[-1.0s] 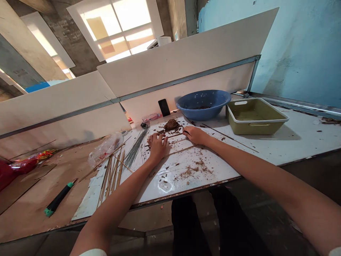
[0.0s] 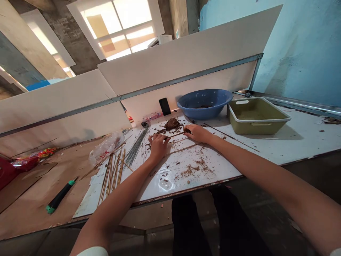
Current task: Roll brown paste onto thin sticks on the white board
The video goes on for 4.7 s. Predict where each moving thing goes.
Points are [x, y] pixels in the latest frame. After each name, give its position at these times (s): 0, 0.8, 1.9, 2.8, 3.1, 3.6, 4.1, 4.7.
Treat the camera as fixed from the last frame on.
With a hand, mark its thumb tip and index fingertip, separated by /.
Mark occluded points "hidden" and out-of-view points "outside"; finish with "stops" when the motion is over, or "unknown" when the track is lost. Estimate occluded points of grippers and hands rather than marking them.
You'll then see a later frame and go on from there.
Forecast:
thin stick coated in brown paste: [175, 135] [176, 135] [175, 136] [176, 136] [175, 139] [177, 141] [179, 142] [181, 141]
left hand: [168, 138]/[170, 140] [166, 137]/[168, 141] [167, 137]/[168, 134] [162, 138]/[164, 133] [162, 139]/[164, 134] [163, 139]/[165, 134] [163, 139]/[166, 135] [174, 149]/[173, 140]
right hand: [184, 134]/[183, 133] [185, 133]/[184, 134] [184, 133]/[184, 135] [185, 134]/[185, 135] [180, 138]/[179, 132] [177, 149]/[180, 137] [177, 152]/[180, 139] [178, 149]/[178, 140]

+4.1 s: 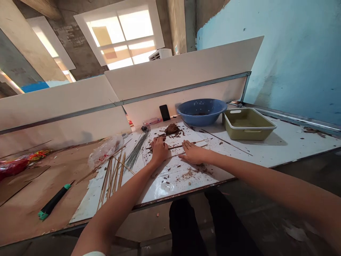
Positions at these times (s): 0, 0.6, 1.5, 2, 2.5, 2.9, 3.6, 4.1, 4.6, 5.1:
left hand: [164, 144]/[167, 140] [175, 153]/[173, 145] [178, 156]/[172, 149] [177, 155]/[171, 149] [176, 155]/[169, 148] [174, 155]/[169, 148] [183, 157]/[179, 145] [178, 152]/[174, 145] [176, 149]/[171, 144] [175, 149]/[169, 145]
right hand: [178, 156]/[179, 144] [179, 153]/[178, 145] [180, 158]/[178, 148] [182, 160]/[179, 150] [183, 157]/[181, 148] [184, 157]/[183, 147] [182, 156]/[176, 148] [178, 151]/[178, 143] [180, 153]/[176, 146] [180, 149]/[180, 142]

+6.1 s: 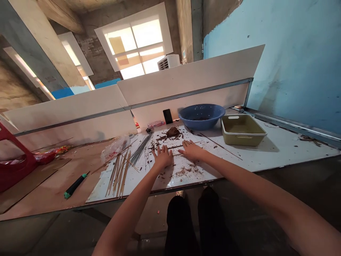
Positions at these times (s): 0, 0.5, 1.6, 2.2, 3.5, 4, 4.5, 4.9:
left hand: [171, 151]/[166, 146] [170, 152]/[166, 147] [176, 157]/[174, 148] [175, 157]/[172, 150] [170, 151]/[169, 146] [171, 153]/[170, 147] unknown
right hand: [179, 152]/[181, 144] [180, 154]/[183, 145] [178, 158]/[173, 150] [176, 160]/[176, 150] [176, 150]/[180, 142] [178, 154]/[180, 144] stops

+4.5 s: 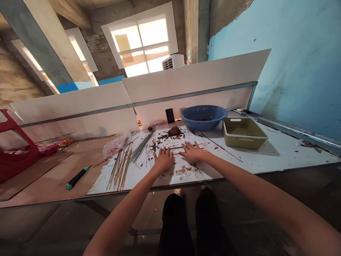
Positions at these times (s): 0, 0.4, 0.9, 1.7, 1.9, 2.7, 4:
right hand: [179, 153]/[180, 145] [179, 151]/[182, 144] [181, 151]/[183, 143] [184, 153]/[184, 144] [184, 152]/[186, 144] stops

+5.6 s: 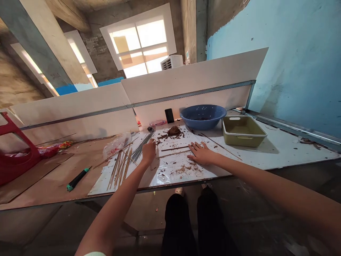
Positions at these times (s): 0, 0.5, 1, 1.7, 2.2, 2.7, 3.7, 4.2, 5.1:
left hand: [154, 143]/[153, 141] [168, 155]/[173, 146] [178, 150]/[176, 144] [175, 155]/[173, 149] [171, 154]/[171, 148] [171, 154]/[168, 148] [167, 155]/[165, 149] [166, 155]/[164, 149] [176, 154]/[175, 147]
right hand: [187, 156]/[187, 145] [188, 156]/[187, 147] [182, 153]/[178, 148] [181, 156]/[179, 150] [183, 156]/[181, 150] [182, 152]/[183, 146] [184, 152]/[183, 145] [185, 155]/[186, 147] [183, 158]/[176, 151]

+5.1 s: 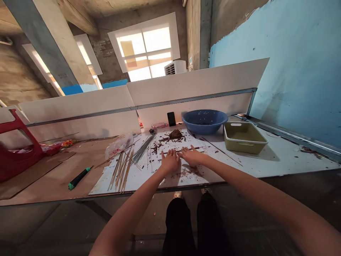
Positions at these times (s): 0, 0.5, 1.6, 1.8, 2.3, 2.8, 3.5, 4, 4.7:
left hand: [178, 157]/[176, 150] [177, 154]/[174, 149] [175, 151]/[171, 146] [175, 152]/[170, 147] [173, 154]/[170, 147] [171, 155]/[169, 149] [172, 152]/[170, 147] [173, 152]/[169, 147] [171, 157]/[167, 151]
right hand: [184, 161]/[177, 155] [180, 157]/[177, 150] [184, 154]/[181, 149] [183, 153]/[183, 147] [184, 154]/[184, 149] [184, 155]/[185, 149] [183, 152]/[185, 146] [183, 153]/[185, 146] [188, 159]/[189, 150]

